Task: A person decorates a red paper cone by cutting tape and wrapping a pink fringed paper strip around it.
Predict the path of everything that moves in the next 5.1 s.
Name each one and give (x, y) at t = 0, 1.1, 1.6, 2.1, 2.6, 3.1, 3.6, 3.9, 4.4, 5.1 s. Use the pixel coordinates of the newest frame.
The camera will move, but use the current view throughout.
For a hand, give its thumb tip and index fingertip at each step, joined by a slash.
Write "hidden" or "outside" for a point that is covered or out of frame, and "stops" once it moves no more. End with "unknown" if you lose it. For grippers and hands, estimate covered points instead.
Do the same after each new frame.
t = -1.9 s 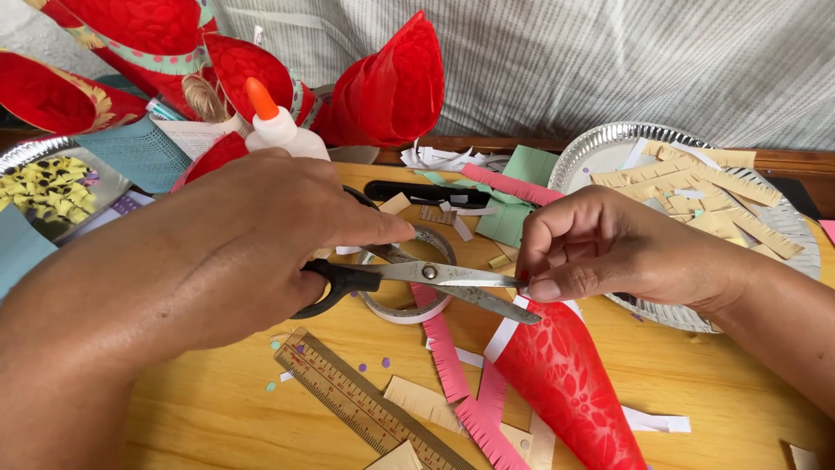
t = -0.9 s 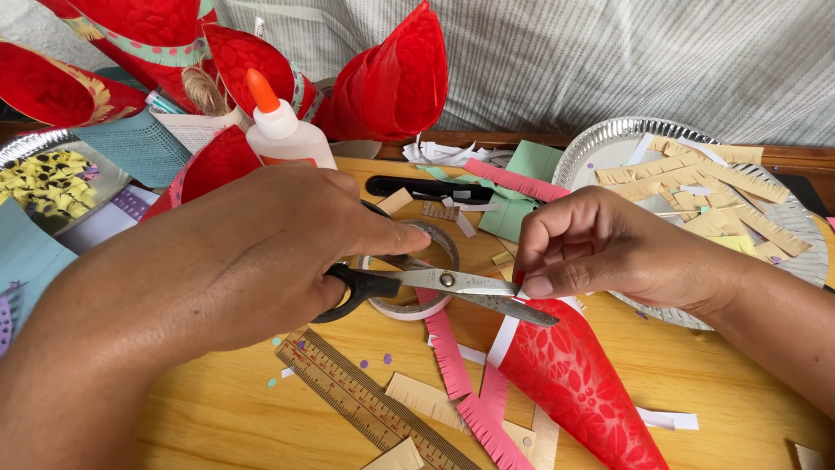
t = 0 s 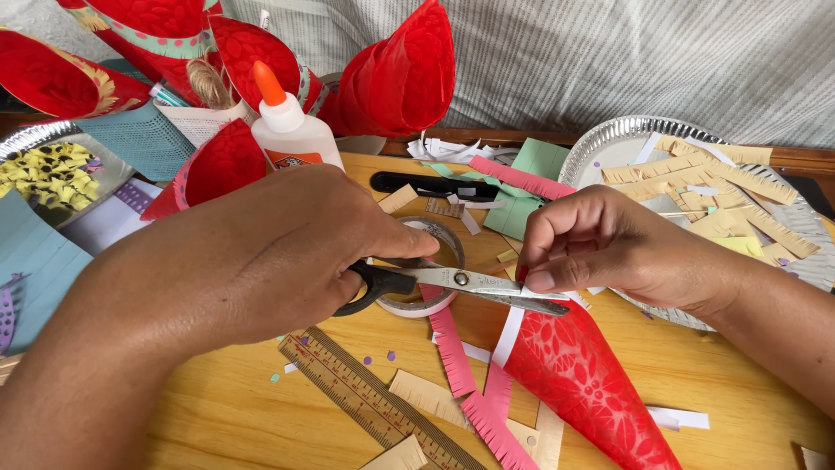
black-handled scissors: (449, 278) (391, 370) stops
red paper cone with white tape: (577, 368) (586, 352) (593, 354) (581, 349) (574, 361) stops
left hand: (329, 262)/(427, 259) (509, 230)/(483, 276) (518, 279)/(491, 303) (488, 219)/(466, 257) (464, 269)/(442, 292) (469, 269)/(447, 296) (468, 267)/(447, 292) (465, 265)/(441, 291) (466, 266)/(433, 288) (477, 280)/(450, 293)
right hand: (534, 288)/(537, 290) (526, 276)/(518, 279) (528, 292)/(541, 270) (545, 272)/(499, 203) (521, 306)/(489, 271) (518, 306)/(489, 275) (516, 307)/(486, 278) (517, 307)/(489, 275) (514, 305)/(489, 281) (512, 298)/(493, 284)

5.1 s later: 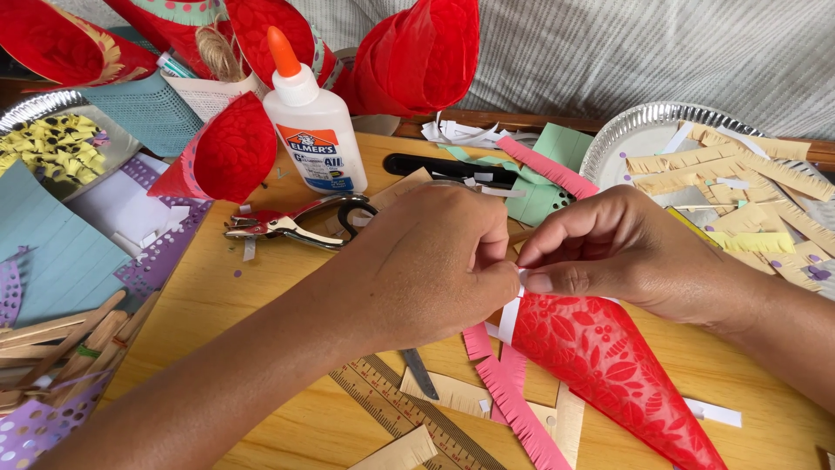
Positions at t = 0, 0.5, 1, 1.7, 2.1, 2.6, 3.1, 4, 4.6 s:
black-handled scissors: (414, 363) (414, 363) (414, 363) (414, 363) (414, 363) (376, 317) (363, 304) (461, 302) (463, 307)
red paper cone with white tape: (598, 355) (605, 355) (630, 319) (618, 260) (578, 299) (569, 335) (560, 307) (564, 325) (535, 350)
left hand: (499, 267)/(471, 280) (492, 252)/(459, 279) (367, 277)/(364, 275) (424, 200)/(395, 208) (308, 317)/(343, 285) (321, 296)/(339, 317) (280, 304)/(299, 297) (410, 389)/(448, 287) (421, 395)/(450, 286)
right hand: (533, 287)/(514, 273) (528, 284)/(510, 280) (562, 238)/(549, 241) (593, 163)/(584, 161) (566, 203)/(551, 195) (536, 260)/(519, 236) (552, 225)/(540, 210) (560, 224)/(545, 220) (537, 262)/(523, 258)

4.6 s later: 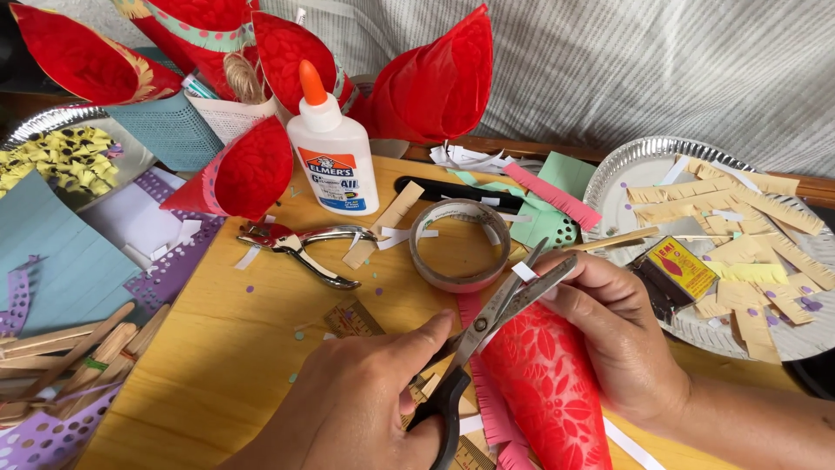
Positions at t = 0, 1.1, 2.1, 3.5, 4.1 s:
black-handled scissors: (475, 332) (470, 330) (471, 331) (420, 225) (420, 225)
red paper cone with white tape: (543, 376) (538, 379) (535, 377) (557, 345) (565, 332)
left hand: (429, 418)/(458, 309) (411, 411)/(444, 311) (414, 405)/(444, 313) (507, 241)/(459, 246) (572, 210)/(523, 218)
right hand: (545, 289)/(531, 284) (532, 293)/(518, 292) (530, 292)/(518, 296) (554, 260)/(546, 269) (570, 239)/(563, 255)

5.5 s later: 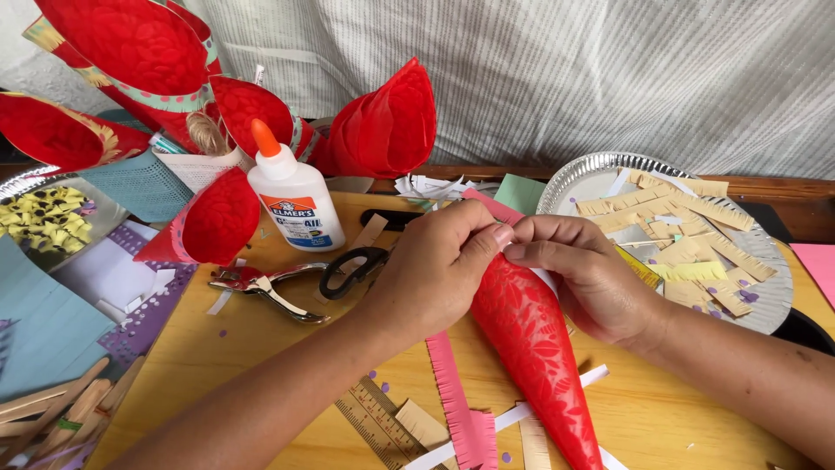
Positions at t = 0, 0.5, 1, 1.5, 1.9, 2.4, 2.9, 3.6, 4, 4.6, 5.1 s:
red paper cone with white tape: (531, 333) (534, 333) (535, 322) (533, 329) (538, 323) (520, 353) (524, 347) (536, 358) (506, 365) (493, 339) (488, 354)
left hand: (505, 228)/(489, 258) (507, 230)/(476, 260) (494, 195)/(454, 249) (510, 234)/(498, 256) (497, 223)/(487, 250) (520, 273)/(492, 297) (500, 270)/(494, 283) (494, 262)/(496, 240) (518, 301)/(489, 309) (493, 267)/(473, 280) (502, 310)/(487, 314)
right hand: (511, 256)/(501, 253) (510, 251)/(502, 255) (517, 251)/(517, 259) (526, 259)/(527, 261) (546, 256)/(540, 266) (515, 288)/(519, 306) (532, 300)/(556, 307) (529, 322)/(551, 329) (506, 324)/(518, 339) (530, 318)/(537, 323) (515, 313)/(536, 329)

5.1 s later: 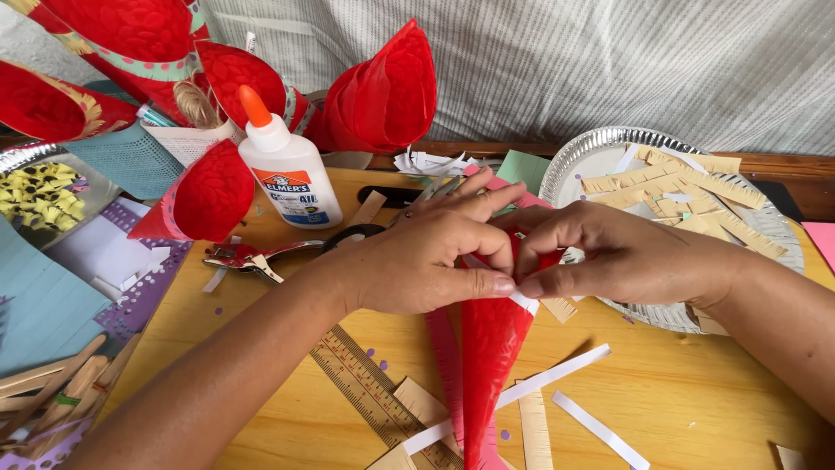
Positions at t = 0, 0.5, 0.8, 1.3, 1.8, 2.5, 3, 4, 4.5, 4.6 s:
red paper cone with white tape: (493, 332) (488, 327) (501, 324) (500, 285) (500, 276) (497, 295) (506, 269) (486, 198) (537, 244) (542, 251)
left hand: (509, 287)/(493, 292) (508, 287)/(495, 292) (523, 302)/(502, 292) (511, 272)/(471, 265) (513, 256)/(481, 258) (522, 276)/(479, 273) (520, 257)/(511, 263) (465, 145)/(462, 152) (546, 277)/(550, 232) (551, 283)/(546, 232)
right hand: (522, 290)/(543, 307) (535, 302)/(529, 304) (525, 285)/(530, 289) (524, 285)/(496, 206) (537, 282)/(496, 184) (533, 293)/(471, 182) (549, 273)/(500, 137) (501, 254)/(503, 142) (572, 311)/(577, 252) (578, 316)/(581, 256)

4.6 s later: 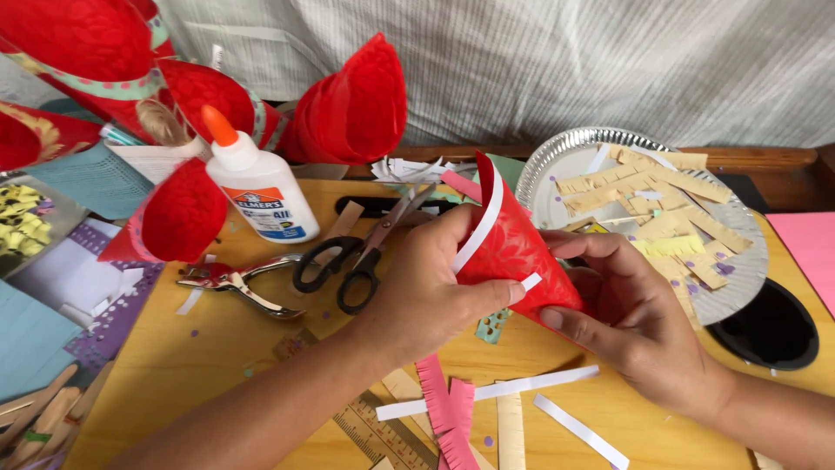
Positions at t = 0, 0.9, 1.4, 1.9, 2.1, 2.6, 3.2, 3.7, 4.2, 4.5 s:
red paper cone with white tape: (514, 255) (537, 285) (572, 343) (569, 352) (568, 351) (571, 359) (546, 332) (548, 310) (533, 353) (546, 313)
left hand: (523, 287)/(517, 236) (547, 316)/(545, 256) (547, 291)/(527, 313) (545, 303)/(535, 308) (537, 302)/(541, 313) (538, 295)/(521, 332) (549, 310)/(523, 218) (546, 313)/(551, 197) (530, 351)/(574, 240) (551, 326)/(553, 196)
right hand: (551, 317)/(551, 258) (571, 331)/(566, 319) (576, 314)/(568, 311) (564, 320)/(557, 321) (561, 319)/(554, 320) (564, 325)/(559, 318) (571, 318)/(567, 321) (580, 322)/(575, 323) (563, 344)/(558, 345) (588, 309)/(582, 317)

